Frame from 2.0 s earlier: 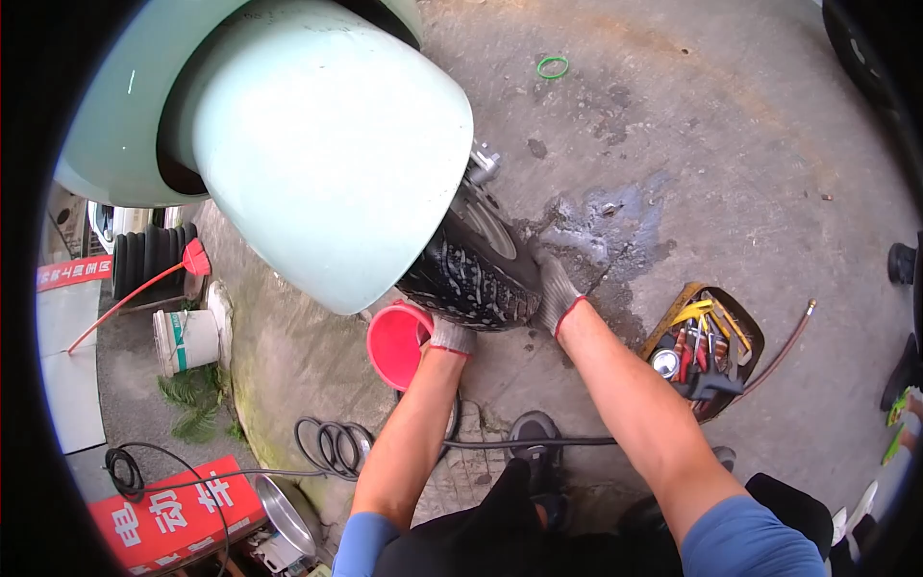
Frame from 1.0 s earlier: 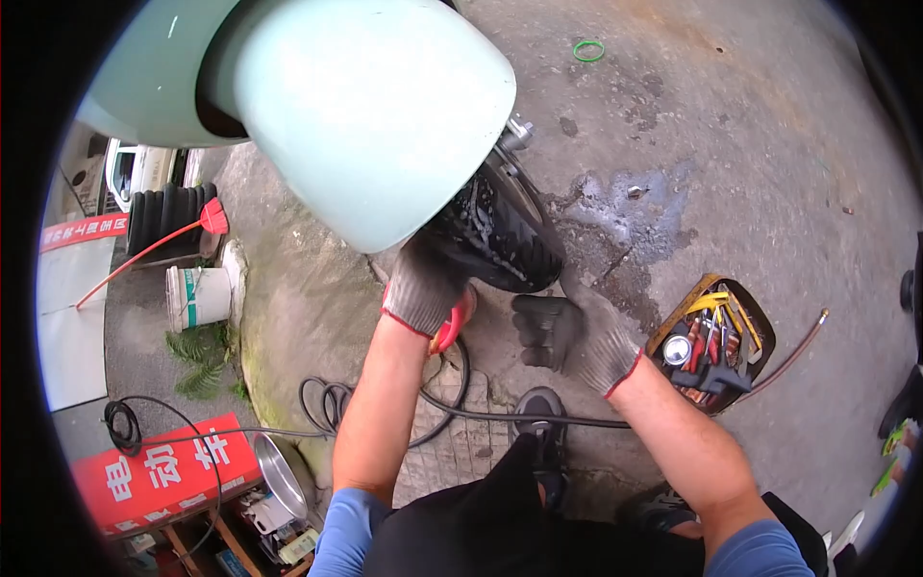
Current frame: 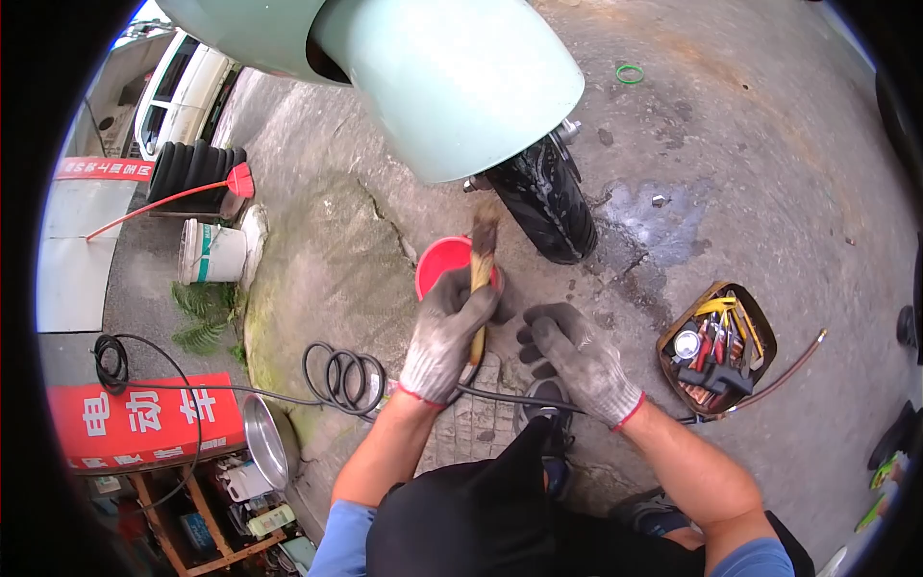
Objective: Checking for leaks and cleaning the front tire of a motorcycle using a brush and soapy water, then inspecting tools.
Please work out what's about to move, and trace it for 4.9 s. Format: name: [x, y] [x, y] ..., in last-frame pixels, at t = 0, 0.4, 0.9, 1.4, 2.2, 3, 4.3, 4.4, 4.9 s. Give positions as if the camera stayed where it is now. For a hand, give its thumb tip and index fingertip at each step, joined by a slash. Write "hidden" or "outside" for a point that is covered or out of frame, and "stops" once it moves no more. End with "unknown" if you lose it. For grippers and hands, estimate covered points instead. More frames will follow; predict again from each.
scooter front wheel with black tire: [544, 199] [544, 199] [544, 199] [544, 199] [544, 199] [544, 199] [551, 225] [550, 224] [547, 205]
wooden-handled brush: [482, 274] [551, 289] [602, 261] [617, 206] [623, 306] [620, 298] [457, 282] stops
left hand: [489, 290]/[487, 283] [576, 309]/[580, 307] [608, 316]/[617, 284] [579, 320]/[595, 310] [534, 311]/[545, 306] [528, 310]/[541, 305] [504, 227]/[519, 211] [508, 228]/[526, 212] [513, 200]/[536, 180]
right hand: [541, 323]/[536, 320] [561, 343]/[567, 331] [665, 309]/[651, 321] [673, 252]/[667, 274] [622, 329]/[628, 335] [616, 333]/[622, 342] [583, 210]/[556, 200] [582, 204]/[556, 191] [588, 222]/[553, 213]

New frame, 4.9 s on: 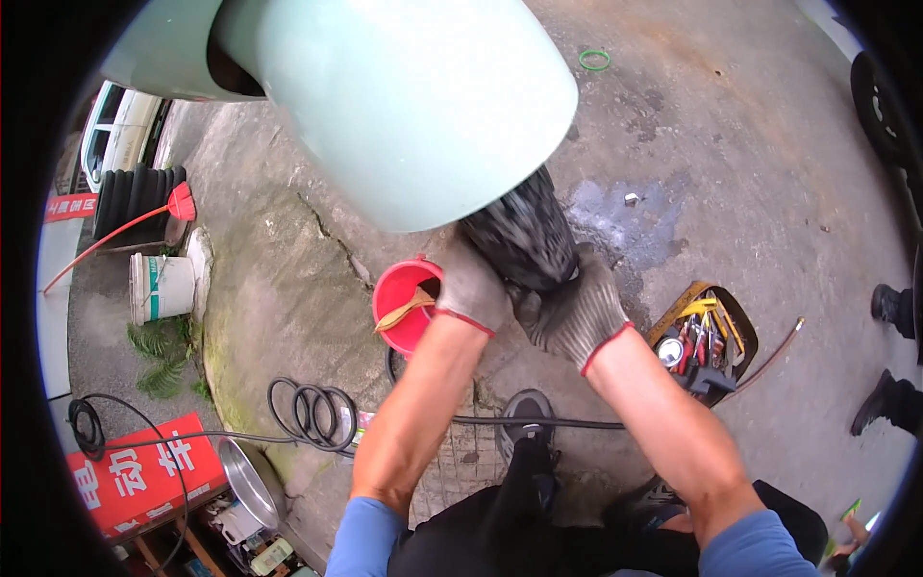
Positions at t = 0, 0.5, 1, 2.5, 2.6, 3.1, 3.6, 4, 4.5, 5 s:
scooter front wheel with black tire: [522, 231] [524, 220] [524, 220] [524, 220] [524, 220] [524, 220] [524, 220] [533, 234] [522, 238] [550, 200]
wooden-handled brush: [411, 304] [411, 304] [426, 301] [574, 312] [574, 323] [537, 338] [395, 311] [428, 314] stops
left hand: [475, 216]/[499, 190] [433, 274]/[427, 263] [429, 303]/[413, 298] [480, 287]/[488, 268] [481, 282]/[488, 264] [513, 379]/[533, 370] [404, 318]/[388, 316] [481, 272]/[483, 247] [475, 241]/[471, 212] [481, 197]/[476, 167]
right hand: [561, 235]/[523, 230] [590, 310]/[570, 325] [571, 334]/[556, 344] [598, 340]/[592, 354] [589, 339]/[589, 351] [564, 381]/[563, 381] [583, 264]/[549, 282] [555, 208]/[525, 196] [550, 227]/[521, 222] [587, 303]/[567, 313]

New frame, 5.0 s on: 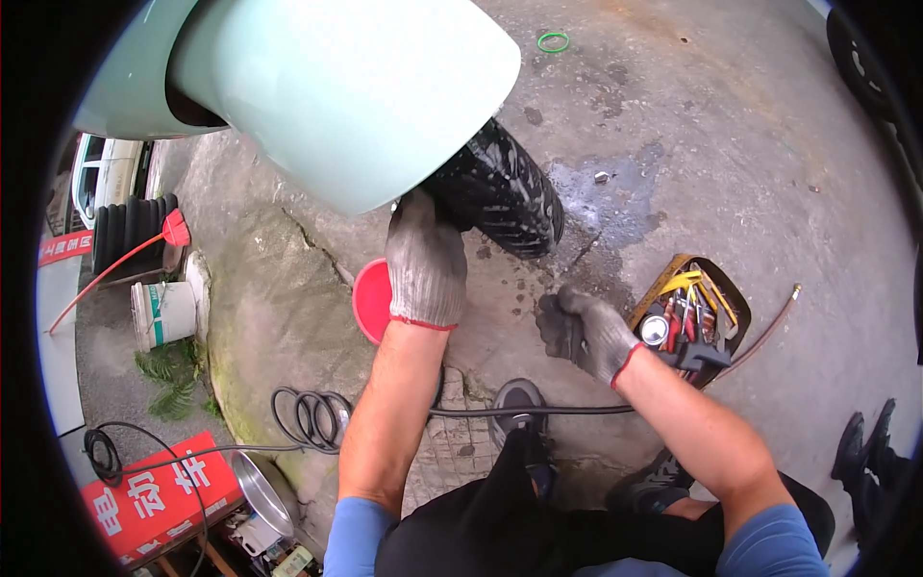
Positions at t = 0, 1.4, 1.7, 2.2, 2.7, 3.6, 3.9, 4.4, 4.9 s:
scooter front wheel with black tire: [498, 188] [505, 144] stops
small red bucket: [375, 300] [375, 300] [375, 300] [375, 300] [375, 300] [463, 336] [475, 344] stops
left hand: [437, 193]/[432, 164] [508, 339]/[516, 329] [528, 357]/[533, 350] [576, 376]/[577, 368] [567, 389]/[570, 380] [423, 340]/[415, 323] [430, 346]/[420, 326] [414, 362]/[404, 319] [438, 368]/[435, 335]
right hand: [561, 287]/[541, 299] [820, 199]/[815, 190] [815, 294]/[815, 296] [755, 309]/[753, 298] [726, 295]/[720, 281] [750, 285]/[751, 274] [642, 219]/[642, 218] [496, 180]/[494, 177] [477, 148]/[475, 141]

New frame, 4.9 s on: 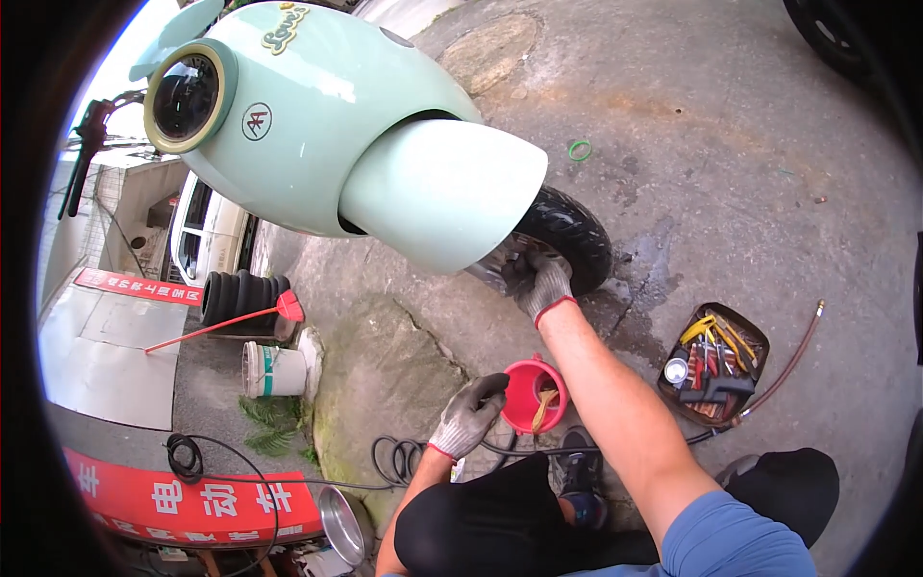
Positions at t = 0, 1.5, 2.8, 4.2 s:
left hand: [502, 398]/[503, 380] [503, 400]/[507, 383] [505, 397]/[509, 385] [522, 395]/[526, 380]
right hand: [529, 250]/[527, 246] [526, 247]/[523, 243] [531, 246]/[530, 246] [525, 278]/[517, 283]

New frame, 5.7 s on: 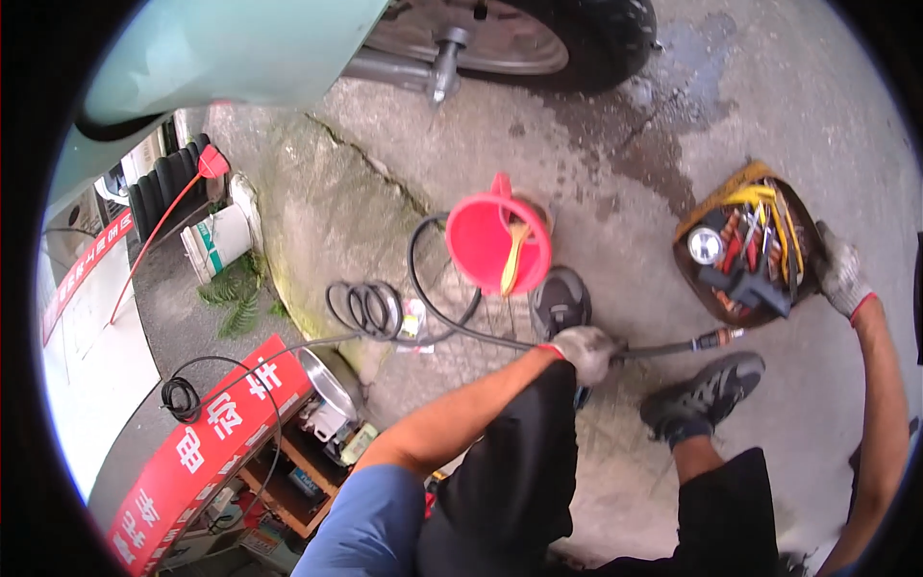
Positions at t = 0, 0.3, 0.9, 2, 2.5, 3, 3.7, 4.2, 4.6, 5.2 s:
small red bucket: [499, 242] [499, 242] [499, 242] [518, 264] [395, 515] outside outside outside [364, 573] [393, 542]
brown tray of tools: [747, 248] [763, 285] [774, 535] [717, 517] [744, 553] outside [310, 511] [314, 462] hidden hidden
black air hose with brown end: [505, 342] [458, 355] [397, 459] [403, 371] stops
left hand: [602, 375]/[618, 354] [564, 412]/[562, 390] [421, 535]/[422, 525] [493, 283]/[496, 274] [414, 508]/[417, 490] outside/[507, 575] outside/[473, 574] outside outside [412, 541]/[419, 538]
right hand: [806, 252]/[807, 223] [833, 335]/[842, 300] outside outside outside outside [316, 528]/[318, 522] [307, 466]/[312, 464] [311, 454]/[313, 450] [287, 495]/[290, 492]

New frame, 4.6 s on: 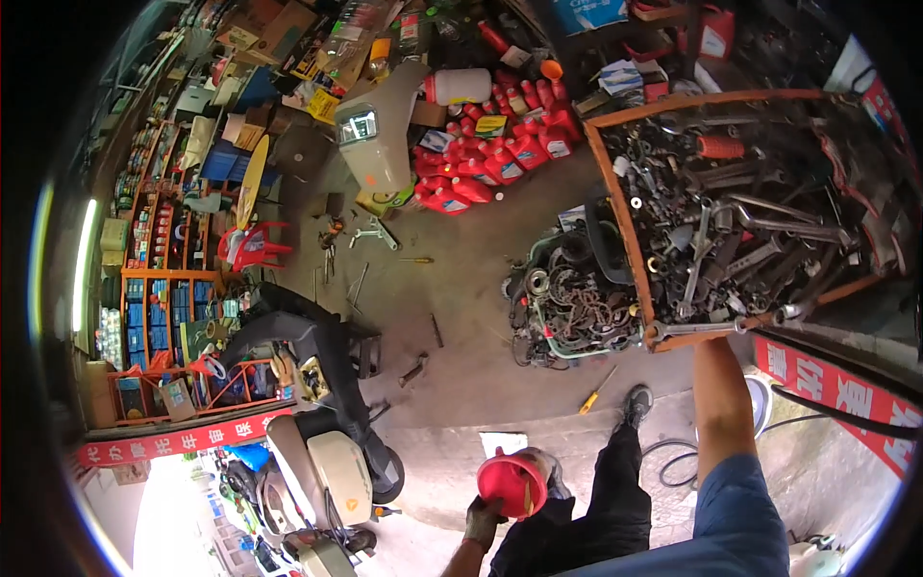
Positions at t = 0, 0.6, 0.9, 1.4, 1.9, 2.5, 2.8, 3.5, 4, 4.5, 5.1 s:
small red bucket: [512, 485] [447, 302] [460, 242] [464, 223] [465, 222] [465, 222] [465, 222] hidden hidden hidden hidden
black air hose with brown end: [671, 462] [671, 462] [671, 462] [671, 462] [671, 462] [671, 462] [671, 462] [671, 462] [692, 466] [686, 476] [685, 507]
left hand: [499, 499]/[500, 496] [450, 325]/[454, 328] [462, 262]/[462, 266] [467, 246]/[467, 246] [470, 308]/[474, 305] [402, 374]/[403, 361] [463, 394]/[461, 383] [669, 431]/[664, 420] [650, 458]/[653, 456] [677, 454]/[676, 450] [690, 485]/[696, 470]
right hand: [708, 285]/[707, 281] [730, 363]/[725, 358] [762, 399]/[769, 398] [732, 428]/[762, 404] [739, 378]/[742, 380] [556, 493]/[554, 489] [514, 552]/[509, 550] [675, 487]/[673, 489] [678, 469]/[678, 466] [667, 484]/[659, 477] [653, 525]/[650, 524]

